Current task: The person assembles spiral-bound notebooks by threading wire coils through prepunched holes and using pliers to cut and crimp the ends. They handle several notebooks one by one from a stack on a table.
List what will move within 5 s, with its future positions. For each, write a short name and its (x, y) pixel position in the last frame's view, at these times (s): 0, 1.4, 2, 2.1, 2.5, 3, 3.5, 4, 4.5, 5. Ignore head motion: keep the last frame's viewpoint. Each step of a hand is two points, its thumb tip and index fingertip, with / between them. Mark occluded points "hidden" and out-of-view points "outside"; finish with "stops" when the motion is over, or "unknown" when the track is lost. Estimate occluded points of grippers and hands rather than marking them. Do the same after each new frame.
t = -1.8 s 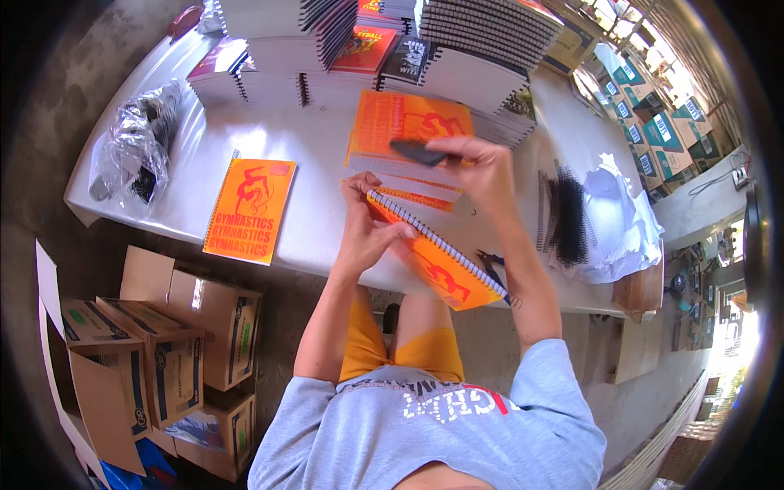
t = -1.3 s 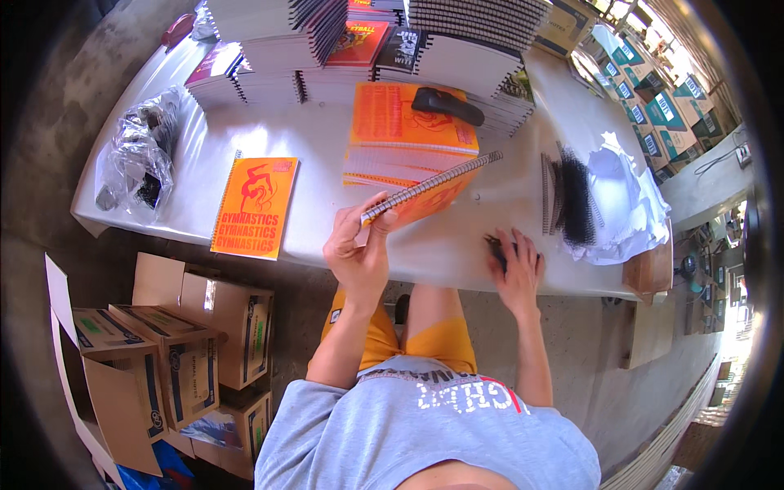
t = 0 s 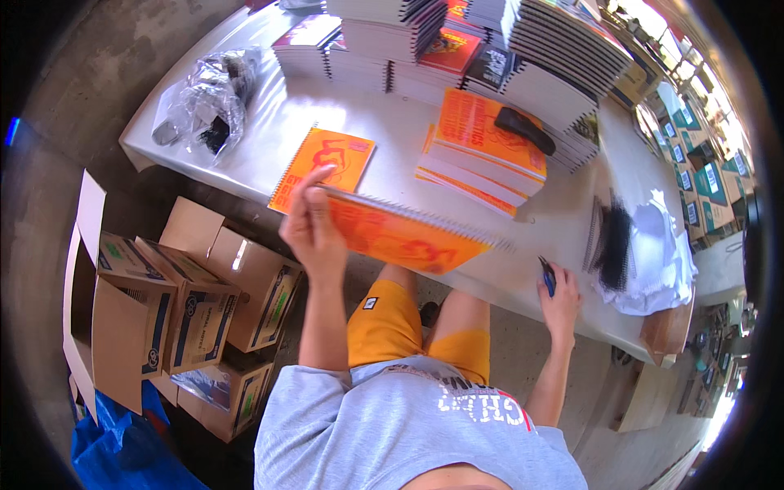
orange gymnastics notebook: (404, 235) (321, 180) stops
orange gymnastics notebook: (488, 135) (490, 123) (488, 205) (480, 224) (481, 227) (473, 231) stops
blue-handled pliers: (548, 277) (564, 286) stops
black spiral coil: hidden hidden hidden hidden hidden hidden (607, 214) (573, 268) (568, 278) (568, 281)
left hand: (316, 185)/(330, 171) (468, 145)/(439, 113) (441, 196)/(423, 163) (434, 225)/(421, 194) (467, 227)/(425, 189) (508, 246)/(510, 239) (515, 255)/(528, 237) (514, 264)/(521, 245) (514, 265)/(518, 247) (522, 267)/(517, 241)
right hand: (541, 281)/(552, 263) (537, 112)/(544, 105) (534, 222)/(557, 208) (507, 244)/(529, 226) (483, 259)/(509, 234) (591, 217)/(606, 206) (623, 212)/(622, 190) (559, 264)/(558, 251) (554, 274)/(549, 262) (561, 268)/(557, 259)

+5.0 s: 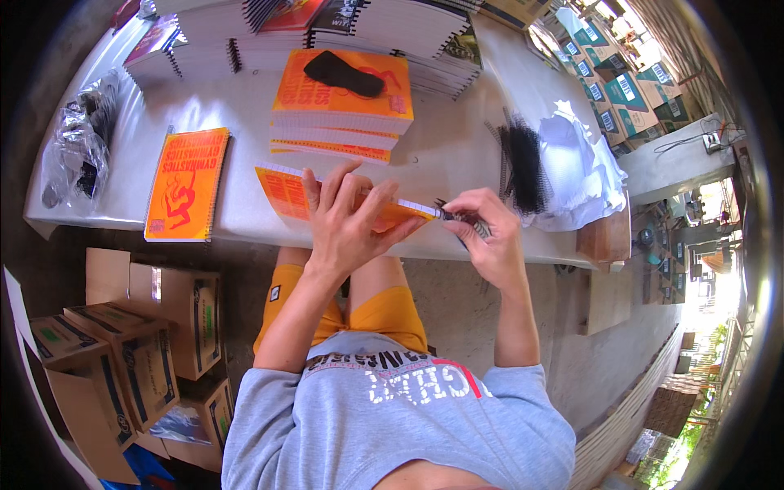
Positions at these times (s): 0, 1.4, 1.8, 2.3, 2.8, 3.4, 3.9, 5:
orange gymnastics notebook: (337, 200) (314, 192) (313, 190) (317, 176) (343, 193) (365, 209) (369, 216) (364, 165)
black rubber pad: (344, 75) (435, 223) (473, 206) (440, 245) (405, 201) (417, 167) (342, 180) (379, 89)
blue-handled pliers: (463, 239) (463, 239) (463, 239) (463, 239) (463, 239) (463, 239) hidden (455, 222)
black spiral coil: (468, 222) (448, 250) (452, 263) (462, 266) (466, 241) (416, 217) (391, 212) (368, 151)
left hand: (410, 217)/(395, 191) (409, 231)/(373, 213) (409, 240)/(377, 183) (408, 237)/(369, 164) (377, 205)/(320, 178) (367, 201)/(321, 172) (363, 202)/(310, 160) (326, 190)/(318, 171)
right hand: (456, 209)/(449, 199) (428, 213)/(417, 208) (445, 204)/(440, 198) (432, 206)/(422, 194) (413, 193)/(398, 184) (401, 181)/(379, 163) (377, 181)/(354, 165) (445, 230)/(461, 203)

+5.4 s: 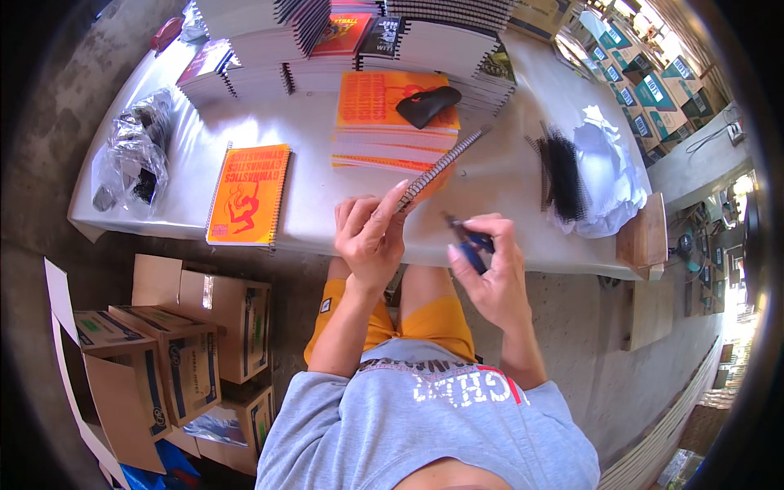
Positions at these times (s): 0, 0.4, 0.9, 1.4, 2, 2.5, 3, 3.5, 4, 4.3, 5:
orange gymnastics notebook: (429, 178) (441, 172) (385, 201) (251, 208) (251, 195) stops
orange gymnastics notebook: (394, 102) (394, 102) (394, 102) (394, 102) (394, 102) (394, 102) (414, 96) (413, 18) (391, 215) (432, 206) (399, 199)
blue-handled pliers: (469, 243) (443, 244) (482, 230) (505, 234) stops
black spiral coil: (441, 165) (450, 164) (388, 163) (221, 177) (216, 189) stops
left hand: (402, 203)/(399, 183) (404, 211)/(413, 186) (319, 192)/(290, 168) (181, 254)/(173, 256) (218, 229)/(215, 222) (352, 122)/(321, 106) (386, 128)/(355, 101) (383, 116)/(336, 86) (360, 220)/(327, 195) (397, 222)/(353, 196) (441, 200)/(440, 192)
right hand: (456, 246)/(474, 220) (433, 251)/(444, 229) (475, 241)/(484, 214) (315, 172)/(317, 128) (277, 162)/(266, 141) (459, 93)/(461, 99) (458, 79)/(456, 74) (474, 21)/(483, 16) (418, 238)/(428, 225) (452, 222)/(457, 206) (540, 157)/(548, 144)

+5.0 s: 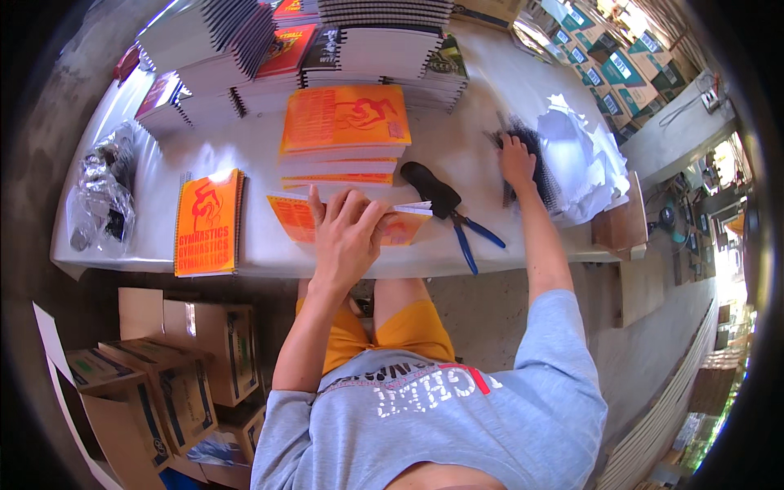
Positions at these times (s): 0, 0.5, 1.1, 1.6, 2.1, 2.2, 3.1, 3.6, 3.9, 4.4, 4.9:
orange gymnastics notebook: (343, 220) (347, 225) (343, 221) (342, 218) (336, 224) (332, 221) (324, 230) (316, 227) (317, 223) (339, 234) (341, 246)
black rubber pad: (430, 189) (430, 189) (430, 189) (430, 189) (430, 189) (425, 190) (428, 226) (419, 249) (405, 208) (401, 212) (381, 232)
black spiral coil: hidden (504, 125) (461, 214) (457, 216) (453, 231) (472, 252) (456, 262) (465, 269) (457, 261) (458, 249) (437, 245)
left hand: (389, 214)/(387, 206) (418, 231)/(395, 204) (425, 222)/(395, 216) (428, 230)/(397, 213) (406, 228)/(389, 214) (405, 240)/(389, 223) (409, 244)/(378, 229) (406, 244)/(378, 229) (406, 246)/(371, 203) (388, 231)/(349, 198) (377, 240)/(323, 223)
right hand: (502, 150)/(508, 135) (514, 144)/(499, 114) (447, 222)/(439, 206) (449, 226)/(435, 213) (444, 221)/(428, 216) (446, 192)/(442, 175) (450, 219)/(444, 199) (435, 214)/(423, 210) (424, 209)/(414, 200) (419, 210)/(413, 202) (406, 217)/(395, 207)

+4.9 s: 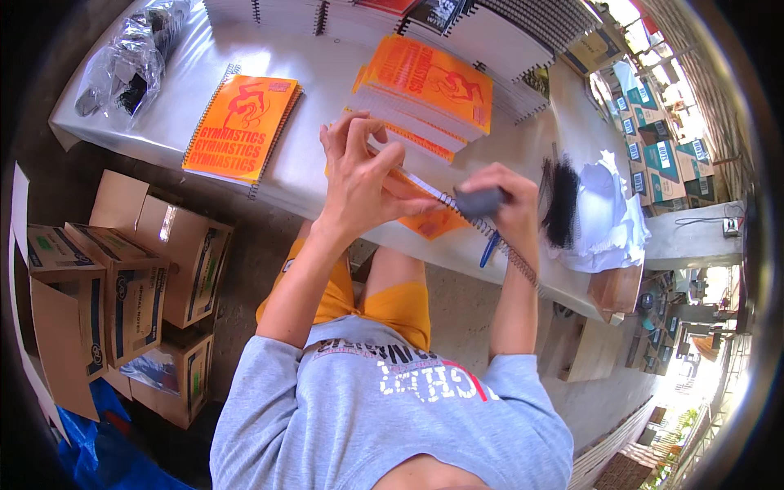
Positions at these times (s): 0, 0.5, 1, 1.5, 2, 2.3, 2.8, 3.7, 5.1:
orange gymnastics notebook: (410, 198) (408, 207) (415, 186) (442, 199) (433, 205) (441, 206) (435, 209) (429, 182) (409, 191)
black rubber pad: (480, 202) (490, 225) (448, 190) (489, 166) (446, 167) (456, 152) (433, 162) (398, 217) (480, 177)
black spiral coil: (494, 236) (477, 236) (492, 225) (497, 214) (473, 225) (466, 212) (456, 207) (454, 160) (436, 167)
left hand: (434, 208)/(391, 168) (429, 218)/(387, 176) (436, 202)/(395, 167) (438, 188)/(398, 146) (421, 193)/(408, 145) (415, 185)/(389, 132) (414, 182)/(383, 133) (377, 152)/(367, 142) (364, 153)/(349, 137)
right hand: (466, 198)/(463, 184) (452, 206)/(449, 192) (447, 174)/(447, 161) (462, 165)/(463, 148) (442, 179)/(439, 168) (445, 160)/(440, 151) (427, 146)/(420, 135) (412, 250)/(413, 210) (502, 190)/(498, 172)

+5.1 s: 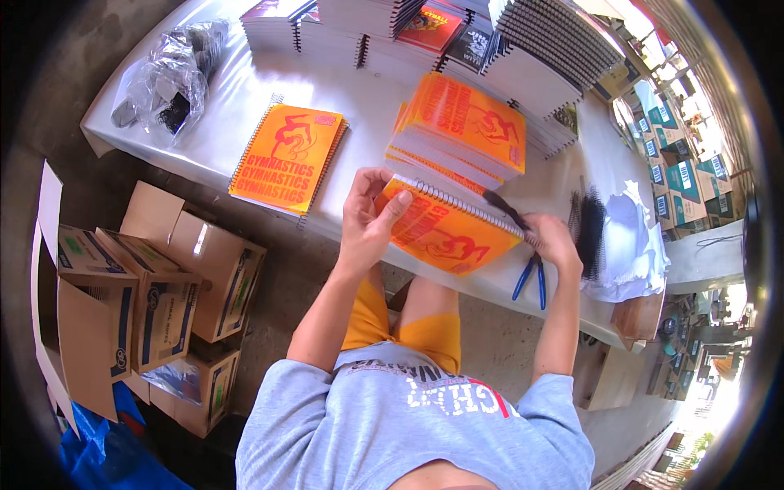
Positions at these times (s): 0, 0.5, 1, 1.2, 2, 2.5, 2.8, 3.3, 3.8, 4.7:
orange gymnastics notebook: (447, 230) (413, 255) (404, 257) (404, 274) (425, 282) (432, 282) (434, 287) (417, 240) (452, 208) (444, 195)
black rubber pad: (508, 211) (514, 240) stops
blue-handled pliers: (533, 277) (533, 277) (533, 277) (533, 277) (533, 277) (533, 277) (533, 277) (533, 277) (549, 275) (445, 301)
black spiral coil: (472, 208) (444, 230) (436, 239) (416, 243) (453, 266) (447, 268) (464, 274) (434, 216) (455, 195) (462, 193)
left hand: (406, 195)/(392, 178) (396, 230)/(385, 211) (384, 240)/(372, 220) (377, 238)/(366, 217) (409, 263)/(411, 241) (419, 263)/(426, 242) (427, 266)/(433, 243) (344, 210)/(344, 196) (401, 217)/(389, 199) (411, 238)/(421, 226)
right hand: (529, 223)/(526, 205) (424, 229)/(424, 206) (414, 241)/(415, 223) (414, 268)/(414, 240) (432, 277)/(440, 246) (443, 280)/(444, 251) (451, 274)/(451, 254) (553, 251)/(578, 234) (534, 280)/(549, 265) (446, 312)/(431, 280)

